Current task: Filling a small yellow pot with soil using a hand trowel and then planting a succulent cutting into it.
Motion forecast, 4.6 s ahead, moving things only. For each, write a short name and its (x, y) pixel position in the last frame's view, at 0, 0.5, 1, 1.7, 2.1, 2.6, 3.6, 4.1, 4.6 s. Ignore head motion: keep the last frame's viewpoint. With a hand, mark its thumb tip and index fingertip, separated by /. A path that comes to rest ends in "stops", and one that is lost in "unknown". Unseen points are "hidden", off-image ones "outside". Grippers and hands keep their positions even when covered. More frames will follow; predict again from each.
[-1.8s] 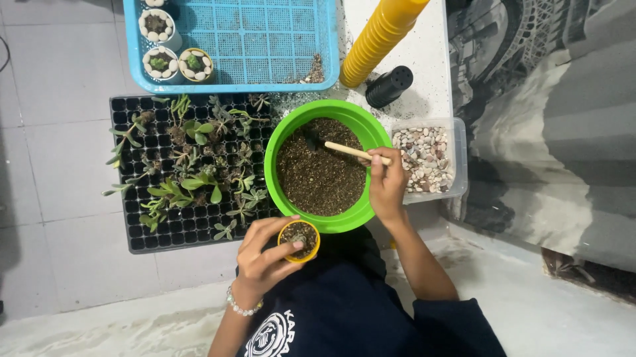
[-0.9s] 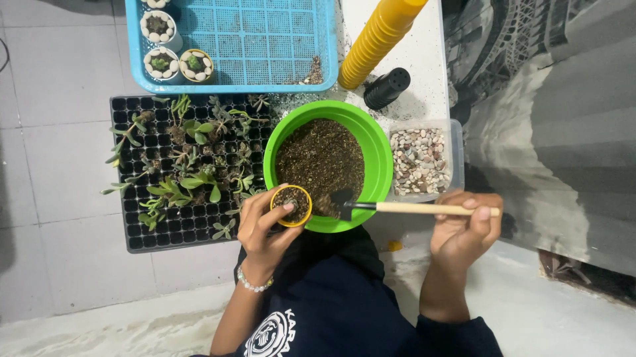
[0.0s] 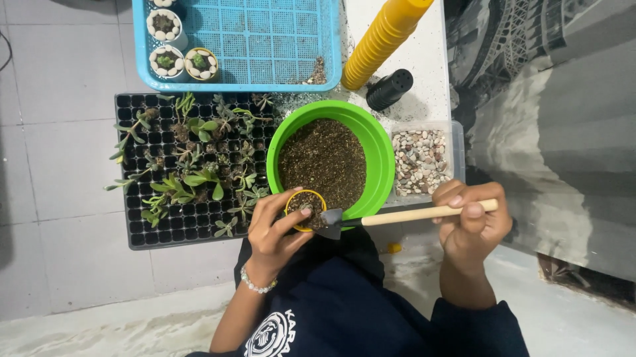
small yellow pot with succulent: (305, 210) (307, 213) (309, 215) (312, 219) (310, 218) (281, 206) (278, 200) (275, 195) (274, 197)
wooden-handled mini trowel: (400, 216) (415, 217) (398, 212) (396, 204) (394, 206) (406, 175) (349, 149) (375, 156) (350, 147)
left hand: (319, 226)/(311, 208) (321, 225)/(308, 210) (320, 232)/(314, 211) (325, 231)/(318, 218) (325, 234)/(316, 215) (295, 213)/(282, 202) (295, 206)/(247, 185) (295, 201)/(242, 181) (294, 201)/(241, 182)
right hand: (476, 200)/(457, 204) (493, 199)/(482, 205) (479, 185)/(457, 196) (474, 168)/(453, 180) (470, 174)/(448, 185) (479, 167)/(460, 170) (384, 152)/(374, 152) (428, 157)/(414, 156) (384, 148)/(375, 148)

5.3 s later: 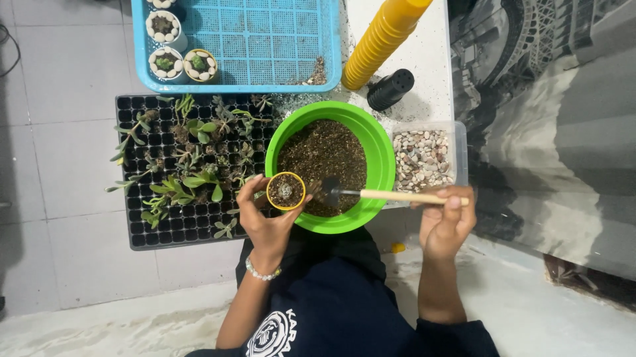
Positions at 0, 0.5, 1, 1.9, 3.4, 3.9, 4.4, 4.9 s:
small yellow pot with succulent: (286, 191) (299, 191) (306, 189) (310, 194) (318, 209) (319, 221) (302, 228) (282, 230)
wooden-handled mini trowel: (390, 195) (381, 221) (387, 226) (387, 224) (405, 218) (400, 215) (402, 175) (358, 147)
left hand: (306, 193)/(256, 175) (312, 190)/(274, 171) (323, 189)/(283, 170) (327, 195)/(286, 175) (331, 215)/(293, 187) (335, 230)/(297, 197) (315, 234)/(279, 207) (295, 238)/(253, 212)
right hand: (463, 197)/(442, 197) (445, 228)/(431, 227) (449, 238)/(441, 233) (470, 228)/(447, 228) (491, 210)/(473, 211) (483, 191)/(463, 195) (459, 172)/(446, 172) (385, 150)/(382, 149)

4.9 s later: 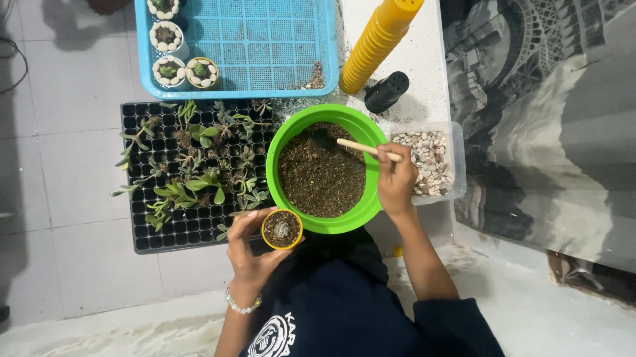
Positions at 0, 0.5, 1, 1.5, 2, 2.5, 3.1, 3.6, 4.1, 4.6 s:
small yellow pot with succulent: (282, 229) (285, 232) (287, 233) (285, 235) (288, 229) (296, 223) stops
wooden-handled mini trowel: (357, 147) (358, 140) (363, 147) (357, 143) (401, 189) (398, 227) (391, 254) (382, 245) (386, 237) (378, 252)
left hand: (295, 238)/(253, 212) (297, 240)/(258, 214) (300, 241)/(261, 214) (298, 242)/(259, 217) (307, 236)/(262, 215) (316, 225)/(268, 207) stops
right hand: (384, 149)/(380, 149) (394, 133)/(388, 134) (392, 150)/(389, 151) (397, 132)/(389, 134) (475, 177)/(457, 178) (484, 247)/(465, 238) (463, 314)/(460, 292) (435, 301)/(433, 281) (433, 297)/(435, 280) (422, 311)/(424, 294)

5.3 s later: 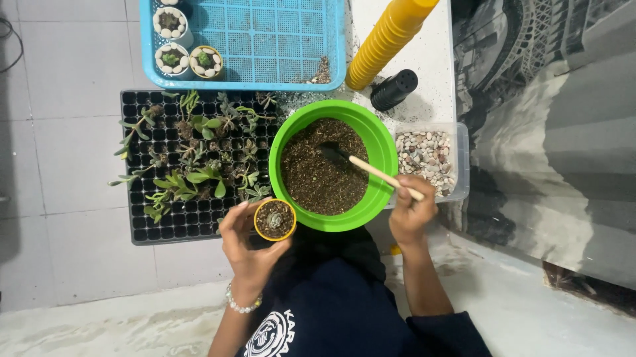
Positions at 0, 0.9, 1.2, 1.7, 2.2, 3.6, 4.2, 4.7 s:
small yellow pot with succulent: (275, 220) (283, 228) (284, 229) (289, 230) (309, 239) (322, 247) (336, 221) (348, 215)
wooden-handled mini trowel: (371, 170) (366, 143) (353, 146) (369, 144) (388, 180) (402, 200) (425, 187) (412, 192)
left hand: (291, 228)/(243, 204) (297, 236)/(249, 203) (299, 240)/(245, 205) (300, 240)/(250, 205) (317, 252)/(276, 206) (324, 266)/(293, 205) (339, 237)/(309, 181) (349, 231)/(303, 164)
right hand: (404, 185)/(402, 180) (405, 140)/(399, 141) (380, 151)/(377, 151) (410, 139)/(403, 141) (457, 160)/(440, 164) (489, 188)/(475, 183) (507, 206)/(492, 201) (488, 195)/(469, 195)

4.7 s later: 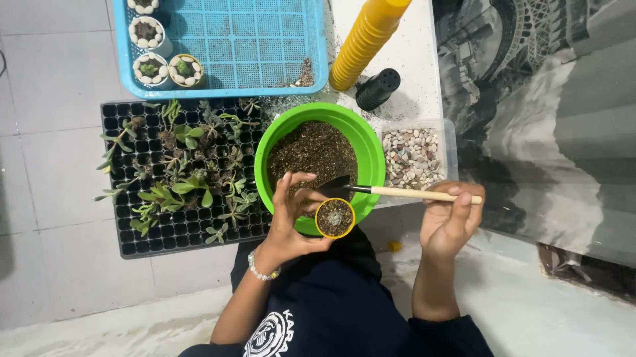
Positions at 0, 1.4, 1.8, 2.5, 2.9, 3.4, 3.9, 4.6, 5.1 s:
small yellow pot with succulent: (335, 218) (315, 219) (315, 224) (311, 226) (319, 231) (323, 236) (321, 237) (312, 235) (315, 236)
wooden-handled mini trowel: (397, 192) (356, 183) stops
white oval pebble: hidden hidden hidden hidden (345, 240) (338, 238) (335, 239) (325, 236) (329, 238)
left hand: (337, 234)/(287, 169) (318, 237)/(292, 189) (319, 240)/(295, 196) (316, 241)/(289, 198) (324, 246)/(293, 204) (326, 247)/(298, 210) (326, 253)/(296, 211) (317, 251)/(286, 210) (319, 248)/(289, 210)
right hand: (473, 192)/(455, 193) (436, 185)/(439, 174) (413, 156)/(408, 147) (403, 150)/(403, 142) (348, 242)/(350, 238) (343, 252)/(348, 238) (360, 254)/(360, 229) (393, 163)/(395, 154) (394, 161)/(398, 151)

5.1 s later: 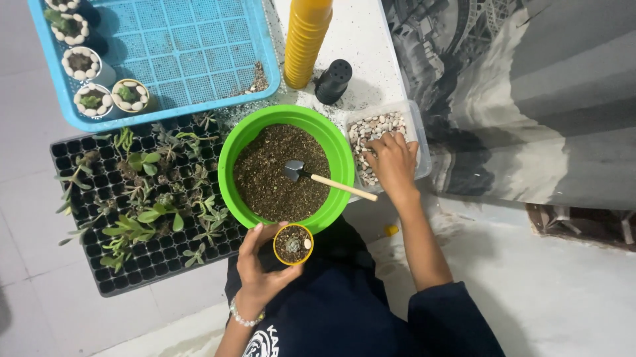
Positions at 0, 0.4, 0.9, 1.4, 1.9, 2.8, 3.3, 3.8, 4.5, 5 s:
small yellow pot with succulent: (293, 244) (292, 246) (301, 262) (302, 269) (303, 270) (298, 263) (302, 262) (303, 268) stops
white oval pebble: (307, 243) (307, 245) (315, 267) (316, 276) (317, 276) (312, 269) (316, 268) (318, 273) stops
white oblong pebble: hidden hidden hidden hidden hidden hidden (346, 211) (314, 252) (314, 254) (314, 258)
left hand: (301, 255)/(260, 223) (301, 256)/(260, 225) (309, 281)/(270, 230) (309, 288)/(271, 237) (310, 286)/(271, 238) (306, 279)/(264, 235) (308, 277)/(269, 239) (312, 283)/(275, 246) stops
right hand: (367, 153)/(369, 143) (370, 149)/(372, 145) (332, 254)/(325, 257) (333, 264)/(328, 261) (336, 276)/(323, 266) (361, 146)/(363, 139) (351, 212)/(356, 209) (325, 252)/(324, 248) (332, 264)/(322, 247) (321, 261)/(316, 250)

